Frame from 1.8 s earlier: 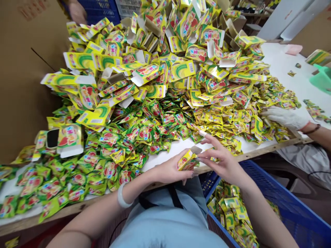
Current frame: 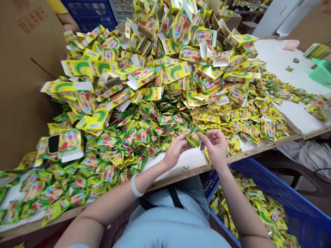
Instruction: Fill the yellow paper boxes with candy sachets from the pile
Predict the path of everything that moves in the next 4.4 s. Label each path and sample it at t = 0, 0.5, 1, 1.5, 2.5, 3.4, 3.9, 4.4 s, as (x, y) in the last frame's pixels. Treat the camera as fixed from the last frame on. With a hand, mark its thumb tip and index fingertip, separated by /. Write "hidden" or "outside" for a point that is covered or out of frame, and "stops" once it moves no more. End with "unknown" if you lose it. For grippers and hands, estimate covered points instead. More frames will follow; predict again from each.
small bunch of candy sachets: (194, 138) (215, 137) (213, 145) (211, 147) hidden hidden hidden hidden
yellow paper candy box: hidden hidden (192, 117) (177, 140) (191, 163) (252, 135) (295, 115) (295, 115)
left hand: (191, 138)/(196, 131) (206, 128)/(210, 127) (189, 114)/(188, 116) (185, 148)/(188, 144) (196, 188)/(198, 161) (160, 172)/(164, 158) (176, 148)/(178, 142) (192, 135)/(190, 132)
right hand: (200, 134)/(207, 136) (215, 138)/(215, 137) (209, 149)/(208, 143) (208, 152)/(207, 146) (203, 171)/(200, 178) unknown

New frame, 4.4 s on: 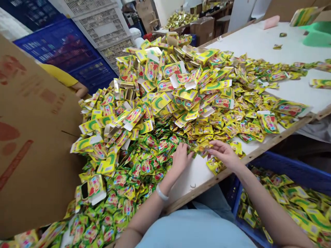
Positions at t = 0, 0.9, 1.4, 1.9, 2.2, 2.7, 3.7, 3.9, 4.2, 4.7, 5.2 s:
small bunch of candy sachets: (202, 148) (192, 153) (197, 163) (201, 150) (190, 156) hidden hidden hidden hidden hidden hidden
yellow paper candy box: hidden hidden (186, 147) (179, 160) (184, 168) (191, 171) (268, 97) stops
small bunch of candy sachets: hidden hidden hidden hidden hidden hidden (205, 130) (189, 151) (190, 148) (205, 145) (205, 145)
left hand: (193, 152)/(191, 150) (183, 143)/(186, 140) (174, 145)/(180, 144) (187, 164)/(189, 160) (194, 175)/(190, 173) (198, 184)/(201, 166) (185, 146)/(183, 149) (183, 144)/(184, 143) (188, 145)/(189, 142) (190, 126)/(194, 122) (178, 132)/(182, 123)
right hand: (206, 149)/(203, 147) (193, 156)/(192, 158) (200, 163)/(195, 162) (196, 153)/(196, 151) (191, 158)/(188, 157) (199, 166)/(196, 173) (209, 136)/(208, 136) (196, 149)/(197, 152) (194, 153)/(199, 149) (205, 147)/(207, 143) (208, 150)/(205, 146)

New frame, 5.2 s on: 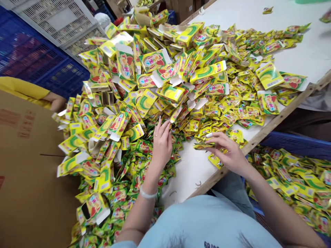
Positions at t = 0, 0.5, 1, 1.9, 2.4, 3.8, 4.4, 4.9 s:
small bunch of candy sachets: (204, 144) (191, 168) (193, 156) hidden hidden hidden hidden hidden
yellow paper candy box: hidden (176, 155) (186, 164) (201, 150) (254, 76) stops
small bunch of candy sachets: hidden hidden hidden hidden hidden (205, 145) (196, 146) (197, 163)
yellow paper candy box: (171, 92) (171, 92) (171, 92) (171, 92) (171, 92) (162, 111) (187, 169) (190, 167)
left hand: (171, 134)/(175, 123) (181, 156)/(183, 140) (202, 175)/(197, 160) (201, 164)/(195, 141) (171, 140)/(174, 137) (168, 121)/(156, 108) (199, 176)/(195, 172) (203, 186)/(199, 171)
right hand: (208, 148)/(204, 145) (194, 167)/(190, 160) (199, 158)/(192, 156) (218, 144)/(216, 147) (210, 132)/(206, 133) (202, 148)/(203, 144) (195, 151)/(194, 147) (198, 167)/(190, 170)

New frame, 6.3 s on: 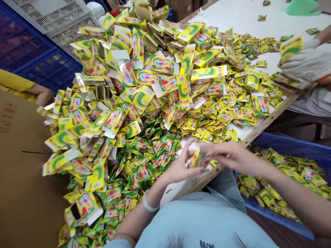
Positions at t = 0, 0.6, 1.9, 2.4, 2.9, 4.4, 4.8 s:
yellow paper candy box: (197, 157) (256, 79) hidden hidden hidden hidden hidden
small bunch of candy sachets: hidden hidden (185, 143) (202, 141) hidden (197, 164) (196, 159)
yellow paper candy box: (171, 116) (171, 116) (171, 116) (172, 115) (180, 138) (186, 171) (188, 168)
left hand: (202, 168)/(195, 139) (167, 145)/(170, 143) (184, 149)/(181, 150) (168, 126)/(165, 115) (168, 147)/(164, 134) (201, 181)/(200, 167) (201, 184)/(194, 176)
right hand: (212, 151)/(209, 156) (200, 134)/(197, 135) (186, 147)/(184, 138) (199, 142)/(196, 139) (195, 148)/(188, 147) (206, 162)/(193, 166) (201, 162)/(197, 161)

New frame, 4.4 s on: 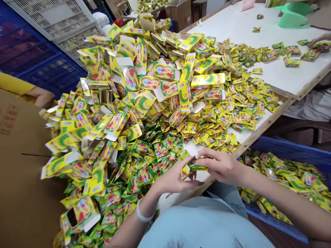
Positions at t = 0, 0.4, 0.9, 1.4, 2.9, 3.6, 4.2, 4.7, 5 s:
yellow paper candy box: (188, 172) (189, 170) (201, 172) (265, 102) stops
small bunch of candy sachets: hidden hidden hidden hidden (208, 144) (197, 145) hidden hidden hidden
yellow paper candy box: hidden hidden hidden hidden (173, 122) (192, 163) (193, 169) (197, 171) (203, 167)
left hand: (202, 185)/(201, 170) (202, 188)/(195, 180) (207, 185)/(203, 162) (187, 155)/(185, 155) (182, 132)/(168, 124) (203, 176)/(201, 172) (203, 185)/(202, 173) (205, 190)/(203, 159) (209, 179)/(201, 150)
right hand: (206, 165)/(194, 169) (202, 166)/(197, 164) (212, 163)/(209, 167) (206, 141)/(213, 141) (208, 148)/(210, 147) (198, 151)/(195, 147) (200, 163)/(195, 159) (209, 172)/(204, 184) (212, 168)/(209, 173)

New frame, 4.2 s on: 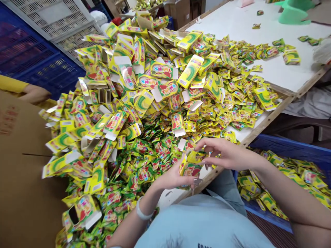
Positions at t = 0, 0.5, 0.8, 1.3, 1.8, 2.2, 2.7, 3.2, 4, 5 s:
yellow paper candy box: (191, 167) (194, 170) (200, 166) (241, 87) (239, 100) stops
small bunch of candy sachets: hidden hidden hidden hidden hidden hidden (176, 152) (184, 153) (208, 161) (184, 189)
yellow paper candy box: (188, 146) (188, 146) (188, 146) (188, 146) (188, 146) (188, 146) (188, 146) (191, 148) (193, 151) (165, 209)
left hand: (201, 183)/(200, 171) (203, 187)/(202, 157) (207, 177)/(199, 148) (182, 158)/(179, 150) (180, 172)/(179, 152) (184, 171)/(183, 154) (173, 153)/(175, 160) (183, 151)/(187, 154) (189, 151)/(187, 151) (194, 213)/(186, 186)
right hand: (198, 161)/(192, 157) (207, 170)/(202, 181) (210, 166)/(207, 171) (239, 92)/(238, 93) (225, 118)/(226, 118) (219, 132)/(219, 130) (215, 137)/(212, 138) (189, 174)/(183, 173) (209, 161)/(205, 158) (191, 189)/(179, 194)

